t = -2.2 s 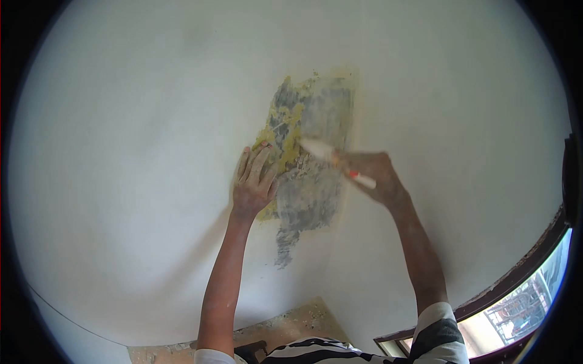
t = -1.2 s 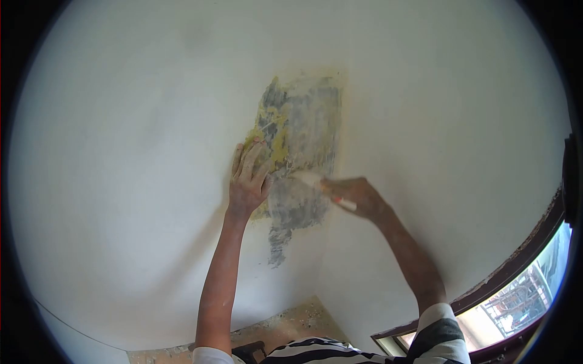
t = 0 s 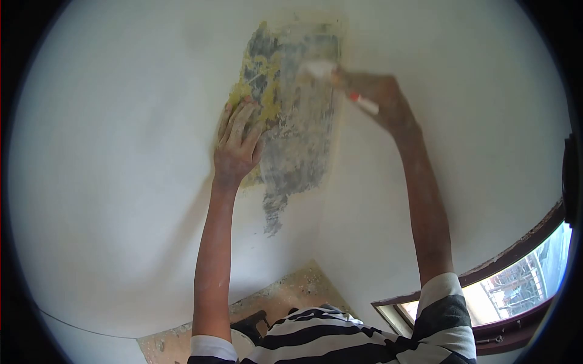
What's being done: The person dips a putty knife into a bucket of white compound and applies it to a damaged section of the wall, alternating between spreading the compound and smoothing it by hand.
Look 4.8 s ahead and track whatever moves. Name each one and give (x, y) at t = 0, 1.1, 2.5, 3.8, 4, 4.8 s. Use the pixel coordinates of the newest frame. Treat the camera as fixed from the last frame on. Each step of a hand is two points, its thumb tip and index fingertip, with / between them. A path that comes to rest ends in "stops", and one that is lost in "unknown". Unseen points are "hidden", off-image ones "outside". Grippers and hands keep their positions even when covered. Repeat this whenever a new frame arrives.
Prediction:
white paint brush: (338, 79) (326, 100) (306, 218) (345, 135) (338, 145) (327, 130)
left hand: (253, 132)/(257, 126) (238, 173)/(244, 165) (240, 175)/(245, 170) (239, 178)/(244, 177) stops
right hand: (347, 95)/(335, 81) (332, 124)/(322, 112) (315, 232)/(309, 226) (350, 161)/(343, 153) (342, 167)/(340, 158) (339, 145)/(330, 139)

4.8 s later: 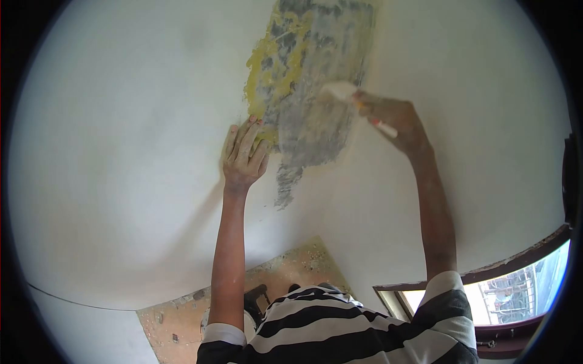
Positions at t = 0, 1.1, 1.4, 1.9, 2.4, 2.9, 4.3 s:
white paint brush: (358, 100) (396, 57) (365, 118) (316, 217) (301, 184) (298, 202) (344, 318)
left hand: (259, 144)/(262, 144) (260, 143)/(262, 143) (258, 143)/(260, 145) (259, 144)/(261, 146) (256, 151)/(262, 146) (258, 156)/(261, 147) (310, 338)/(311, 337)
right hand: (370, 118)/(361, 110) (405, 80)/(393, 70) (362, 142)/(360, 133) (325, 229)/(322, 226) (310, 203)/(303, 198) (305, 217)/(303, 211) (362, 316)/(359, 318)

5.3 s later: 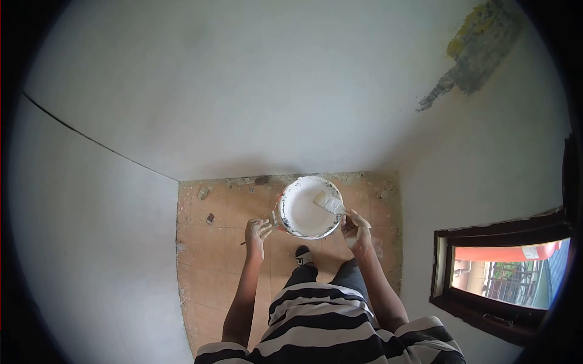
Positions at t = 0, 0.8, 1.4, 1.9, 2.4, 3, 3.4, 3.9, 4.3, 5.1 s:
white paint brush: (338, 208) (306, 204) (299, 206) (295, 206) (300, 203) (299, 204) (307, 211) (304, 214) (301, 210) (309, 211)
left hand: (259, 222)/(261, 220) (283, 201)/(280, 193) (283, 205)/(279, 195) stops
right hand: (353, 212)/(351, 211) (310, 204)/(308, 204) (301, 207)/(299, 206) (298, 209)/(296, 204) (299, 203)/(302, 203) (299, 205)/(300, 205) (307, 207)/(306, 211) (304, 212)/(306, 211) (300, 209)/(300, 208) (308, 206)/(309, 211)

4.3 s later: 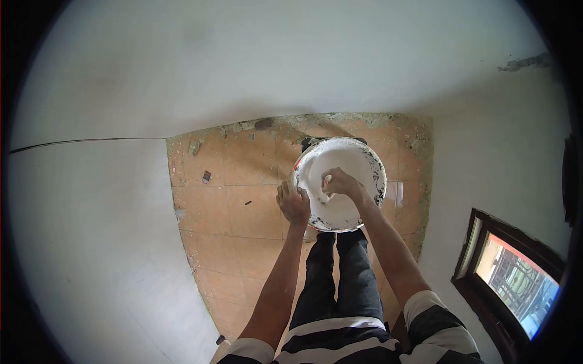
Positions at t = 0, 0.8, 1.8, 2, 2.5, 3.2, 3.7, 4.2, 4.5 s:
white paint brush: (325, 190) (338, 194) (325, 193) (328, 190) (337, 190) (324, 193) (333, 185) (424, 229) (510, 245)
left hand: (299, 189)/(290, 174) (300, 189)/(290, 172) (301, 189)/(291, 175) (299, 189)/(290, 176) (300, 189)/(289, 172) (300, 188)/(290, 174) (300, 189)/(290, 173) (312, 205)/(305, 189) (447, 206)/(454, 196)
right hand: (324, 190)/(323, 187) (336, 186)/(337, 193) (320, 189)/(324, 185) (325, 194)/(327, 187) (336, 184)/(339, 189) (316, 187)/(320, 180) (330, 183)/(337, 181) (440, 232)/(436, 230) (514, 257)/(513, 251)

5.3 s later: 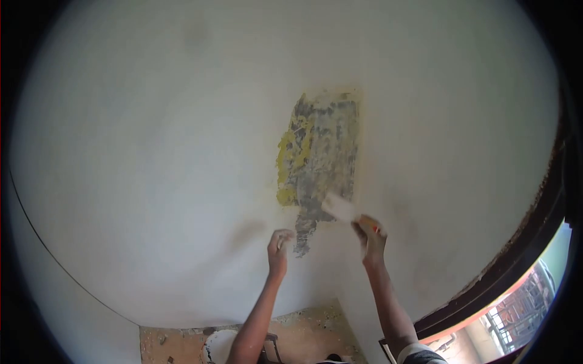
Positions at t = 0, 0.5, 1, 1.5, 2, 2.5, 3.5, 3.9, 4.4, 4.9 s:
white paint brush: (351, 214) (322, 115) (313, 111) (310, 125) (317, 118) (316, 167) (325, 162) (353, 98) (352, 122) (312, 168)
left hand: (287, 237)/(290, 234) (272, 152)/(275, 142) (270, 160)/(273, 153) (267, 160)/(271, 152) (267, 158)/(271, 152) (267, 159)/(271, 153) stops
right hand: (362, 223)/(363, 217) (326, 129)/(320, 119) (318, 125)/(312, 115) (315, 137)/(307, 129) (322, 136)/(313, 126) (321, 176)/(314, 172) (329, 172)/(325, 166) (354, 106)/(352, 100) (357, 129)/(354, 125) (313, 187)/(308, 179)

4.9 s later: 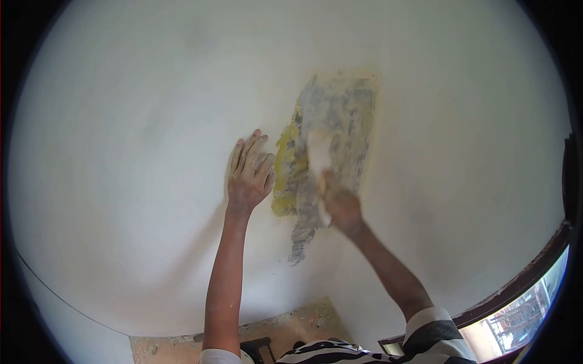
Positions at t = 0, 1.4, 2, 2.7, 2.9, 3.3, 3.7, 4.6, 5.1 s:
white paint brush: (322, 173) (325, 104) (311, 200) (291, 211) (293, 238) (327, 148) (284, 193) (307, 209) (300, 212)
left hand: (264, 164)/(269, 160) (265, 163)/(270, 155) (262, 165)/(268, 155) (262, 163)/(267, 154) (261, 164)/(268, 155) (258, 164)/(263, 153) (263, 186)/(262, 172) (264, 187)/(267, 179) (265, 188)/(269, 181)
right hand: (324, 197)/(319, 188) (328, 119)/(320, 106) (321, 213)/(310, 204) (294, 229)/(292, 226) (303, 255)/(298, 252) (320, 156)/(311, 144) (284, 215)/(283, 212) (314, 214)/(310, 212) (306, 233)/(299, 228)

